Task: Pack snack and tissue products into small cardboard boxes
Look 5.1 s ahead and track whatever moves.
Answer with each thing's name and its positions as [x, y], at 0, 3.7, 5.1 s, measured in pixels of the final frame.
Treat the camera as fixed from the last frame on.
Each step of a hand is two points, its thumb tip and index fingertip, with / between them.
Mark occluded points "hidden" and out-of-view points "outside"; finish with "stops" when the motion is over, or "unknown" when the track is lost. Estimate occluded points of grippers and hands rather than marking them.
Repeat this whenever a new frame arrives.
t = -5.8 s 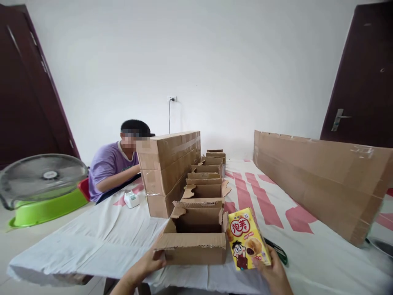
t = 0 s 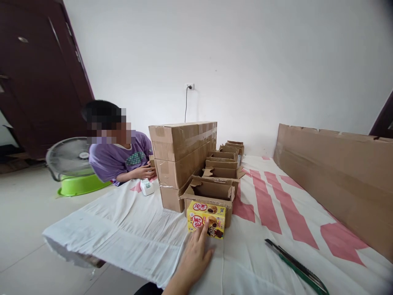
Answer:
left hand: [207, 250]/[207, 222] [208, 245]/[211, 234] [207, 252]/[213, 244]

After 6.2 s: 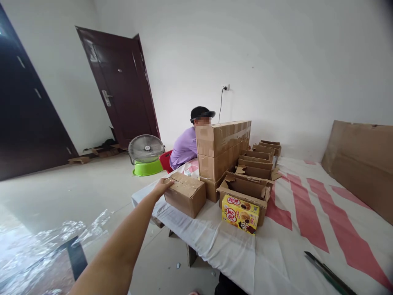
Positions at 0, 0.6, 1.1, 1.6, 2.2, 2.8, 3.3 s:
small taped cardboard box: [184, 194] [240, 253] [263, 273] [266, 270] [267, 271] [268, 272] [268, 267]
green utility knife: [332, 276] [332, 276] [341, 285] [317, 229] [280, 235] [272, 236] [351, 274]
left hand: [173, 179]/[170, 179] [215, 229]/[209, 217] [228, 230]/[232, 215] [230, 234]/[231, 218] [231, 236]/[231, 219] [231, 234]/[235, 223] [231, 235]/[236, 223]

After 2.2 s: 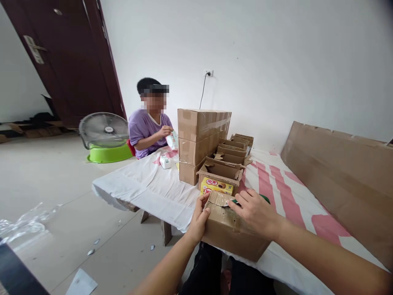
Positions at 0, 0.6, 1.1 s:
green utility knife: [247, 202] [242, 203] [286, 222]
right hand: [239, 205]/[230, 200] [256, 203]/[241, 199] [304, 228]/[288, 217]

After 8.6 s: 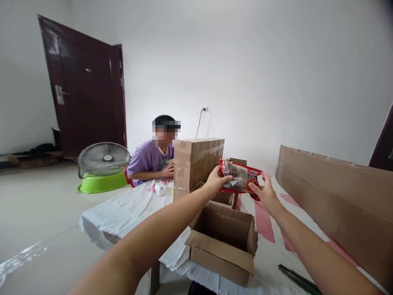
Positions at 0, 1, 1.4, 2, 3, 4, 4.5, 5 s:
small taped cardboard box: [223, 242] [218, 240] [217, 239] [215, 239] [213, 241] [215, 241] [215, 240] [212, 239]
red snack packet: [241, 178] [266, 263] [262, 255] stops
left hand: [237, 177]/[229, 170] [204, 238]/[207, 230] [207, 237]/[204, 227] [204, 232]/[207, 225] [198, 233]/[207, 225] [199, 234]/[208, 227] stops
right hand: [247, 185]/[261, 169] [275, 256]/[274, 244] [268, 245]/[266, 237] [222, 241]/[216, 237] [212, 223]/[212, 227] [214, 221]/[214, 228] [212, 225]/[209, 229] [224, 220]/[221, 225]

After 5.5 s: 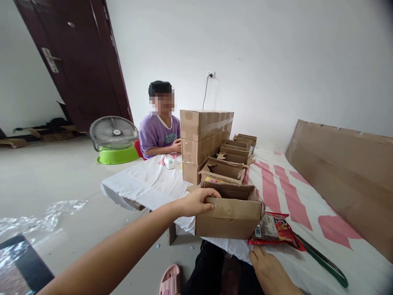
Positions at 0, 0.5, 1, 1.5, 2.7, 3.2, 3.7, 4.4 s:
left hand: [211, 209]/[220, 202] [224, 231]/[223, 226] [206, 219]/[217, 214] [222, 222]/[217, 219] [215, 201]/[214, 204] [216, 201]/[216, 203] [216, 201]/[215, 203] [216, 201]/[212, 206]
right hand: [265, 263]/[251, 260] [264, 258]/[258, 260] [279, 272]/[273, 272] [241, 206]/[239, 197] [228, 199]/[220, 193] [228, 200]/[223, 197] [228, 201]/[221, 193] [231, 200]/[227, 196]

